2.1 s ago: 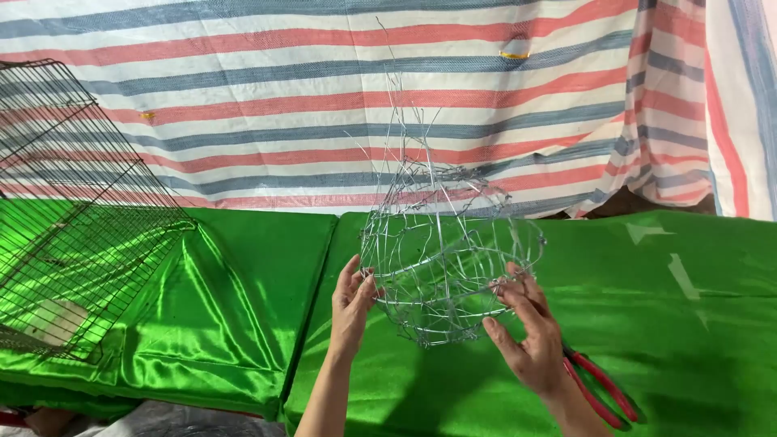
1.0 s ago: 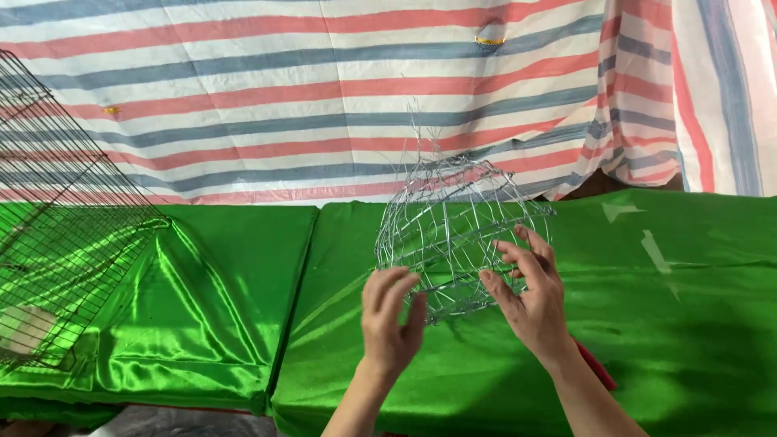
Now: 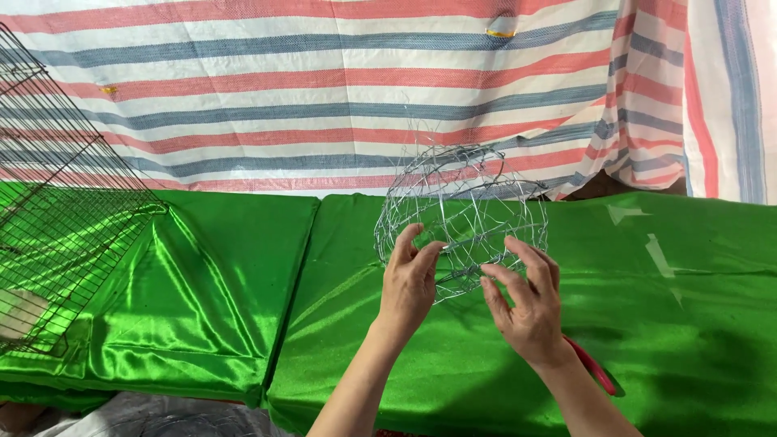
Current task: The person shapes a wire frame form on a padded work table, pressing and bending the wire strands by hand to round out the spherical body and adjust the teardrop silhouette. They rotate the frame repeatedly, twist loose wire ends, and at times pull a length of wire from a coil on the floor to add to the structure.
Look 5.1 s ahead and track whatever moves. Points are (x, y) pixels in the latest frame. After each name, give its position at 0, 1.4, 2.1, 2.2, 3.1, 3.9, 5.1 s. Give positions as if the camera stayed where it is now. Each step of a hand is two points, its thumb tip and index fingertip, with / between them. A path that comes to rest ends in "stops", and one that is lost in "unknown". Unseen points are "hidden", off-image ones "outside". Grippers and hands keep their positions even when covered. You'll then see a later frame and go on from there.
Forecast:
teardrop-shaped silver wire frame: (459, 226) (487, 237) (494, 242) (496, 245) (500, 275) (503, 289) (500, 288)
left hand: (434, 254)/(441, 242) (483, 291)/(462, 312) (492, 320)/(466, 339) (489, 322)/(468, 340) (507, 312)/(487, 303) (529, 291)/(515, 294) (532, 304)/(523, 304)
right hand: (482, 277)/(487, 264) (479, 320)/(499, 300) (497, 311)/(509, 278) (497, 314)/(508, 282) (488, 374)/(505, 344) (482, 396)/(496, 368) (568, 279)/(571, 265)

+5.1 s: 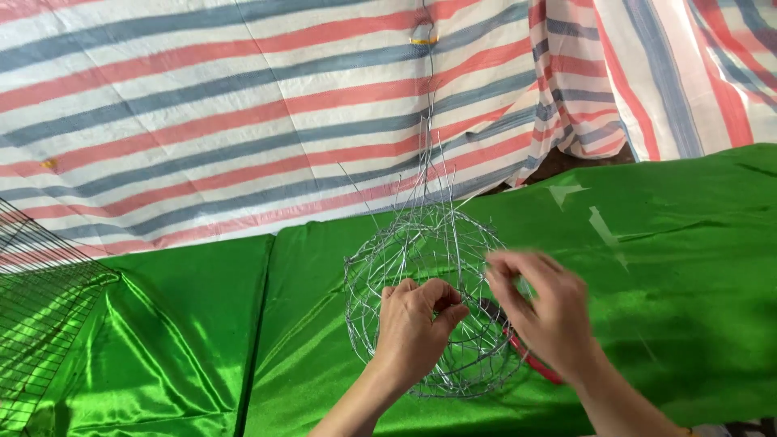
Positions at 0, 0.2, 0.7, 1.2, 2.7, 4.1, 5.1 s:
left hand: (466, 309)/(459, 310) (465, 308)/(458, 306) (468, 303)/(461, 304) (451, 302)/(462, 302) stops
right hand: (491, 279)/(491, 265) (451, 247)/(455, 239) (460, 243)/(470, 246) (464, 234)/(468, 206) (464, 236)/(462, 234) (471, 215)/(477, 187) (457, 213)/(447, 193)

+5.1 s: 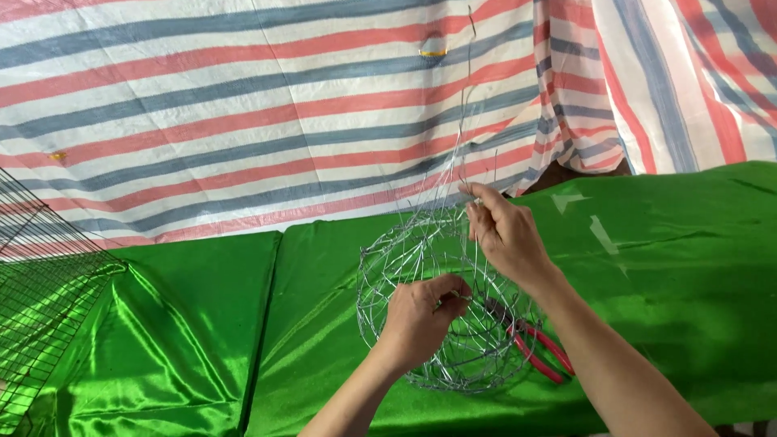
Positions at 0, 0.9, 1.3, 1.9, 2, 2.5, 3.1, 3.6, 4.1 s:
left hand: (462, 296)/(471, 293) (469, 313)/(466, 293) (467, 322)/(472, 287) (462, 297)/(469, 275) (459, 296)/(464, 265) (468, 295)/(473, 281) (473, 295)/(472, 287) (483, 303)/(473, 287) (486, 302)/(477, 295)
right hand: (471, 210)/(462, 191) (475, 276)/(475, 278) (479, 290)/(477, 258) (479, 284)/(473, 245) (479, 280)/(472, 243) (475, 260)/(470, 237) (473, 254)/(468, 216) (469, 247)/(477, 172) (492, 196)/(481, 167)

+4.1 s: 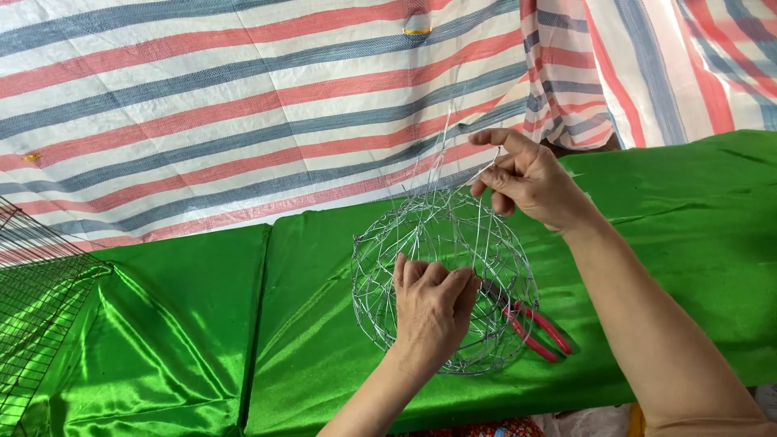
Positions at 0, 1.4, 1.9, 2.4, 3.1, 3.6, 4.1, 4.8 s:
teardrop-shaped silver wire frame: (444, 279) (445, 275) (432, 266) (394, 242) stops
left hand: (479, 284)/(470, 277) (475, 304)/(467, 289) (452, 258)/(446, 264) (357, 205)/(356, 212) (349, 206)/(348, 216) (349, 210)/(351, 213) (367, 213)/(365, 217) (369, 223)/(367, 228)
right hand: (481, 175)/(468, 145) (484, 156)/(474, 155) (487, 329)/(490, 330) (434, 331)/(430, 315) (424, 310)/(430, 303) (426, 306)/(446, 290) (442, 302)/(457, 275) (436, 300)/(436, 271)

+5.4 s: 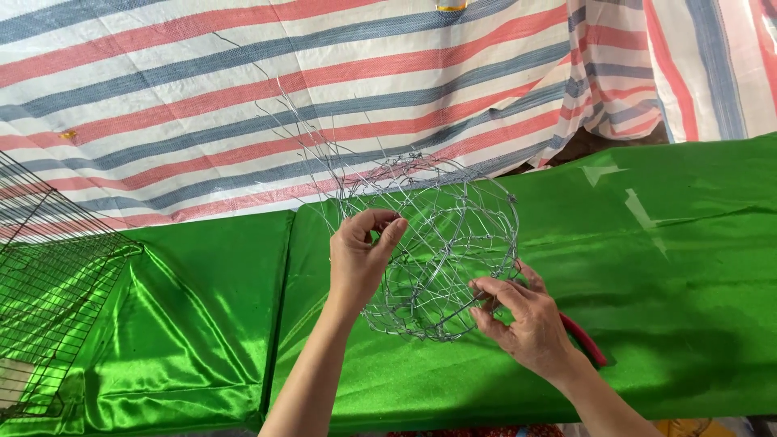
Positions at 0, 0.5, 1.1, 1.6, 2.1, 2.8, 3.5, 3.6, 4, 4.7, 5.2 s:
teardrop-shaped silver wire frame: (427, 244) (437, 235) (431, 231) (422, 225) (420, 224) (417, 222) (415, 217) (413, 215) (398, 204) (395, 201) (390, 196)
left hand: (405, 225)/(401, 222) (472, 304)/(462, 286) (439, 270)/(425, 281) (421, 253)/(416, 257) (424, 248)/(419, 251) (420, 234)/(414, 249) (417, 226)/(414, 243) (412, 221)/(415, 236) (385, 195)/(385, 207) (380, 183)/(386, 198) (379, 174)/(381, 197)
right hand: (472, 315)/(476, 285) (472, 308)/(479, 276) (478, 311)/(488, 307) (448, 308)/(449, 297) (452, 301)/(463, 296) (457, 293)/(458, 286) (458, 281)/(453, 270) (460, 278)/(455, 266) (444, 249)/(442, 241) (439, 237)/(438, 229) (441, 222)/(440, 214)

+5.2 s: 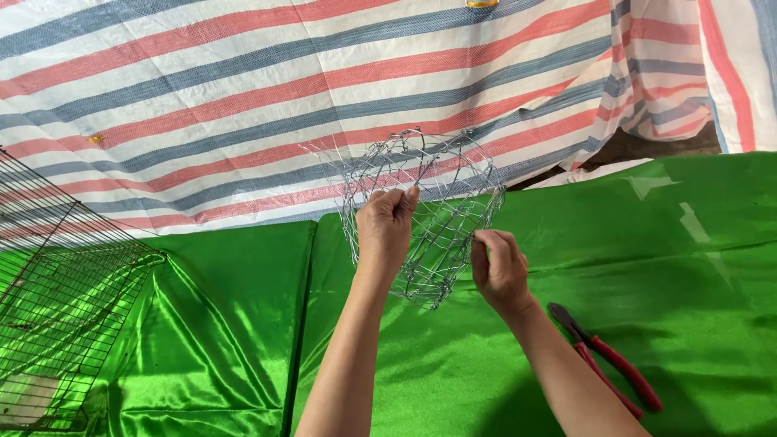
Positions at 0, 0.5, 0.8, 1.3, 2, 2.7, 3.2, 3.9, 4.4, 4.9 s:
teardrop-shaped silver wire frame: (420, 212) (422, 210) (424, 211) (424, 223) (506, 271) (533, 303) (534, 303) (529, 298) (523, 294) (449, 271)
left hand: (410, 191)/(411, 214) (416, 187)/(416, 213) (412, 192)/(418, 220) (426, 227)/(422, 246) (533, 378)/(523, 359) (527, 364)/(512, 340) (542, 353)/(524, 317) (431, 346)/(404, 312) (447, 351)/(424, 312) (390, 348)/(366, 321)
right hand: (475, 241)/(474, 233) (483, 229)/(477, 227) (482, 243)/(480, 241) (516, 279)/(510, 268) (618, 357)/(605, 357) (551, 339)/(576, 304) (563, 337)/(580, 308) (631, 365)/(663, 331) (617, 352)/(604, 336) (550, 363)/(577, 290)

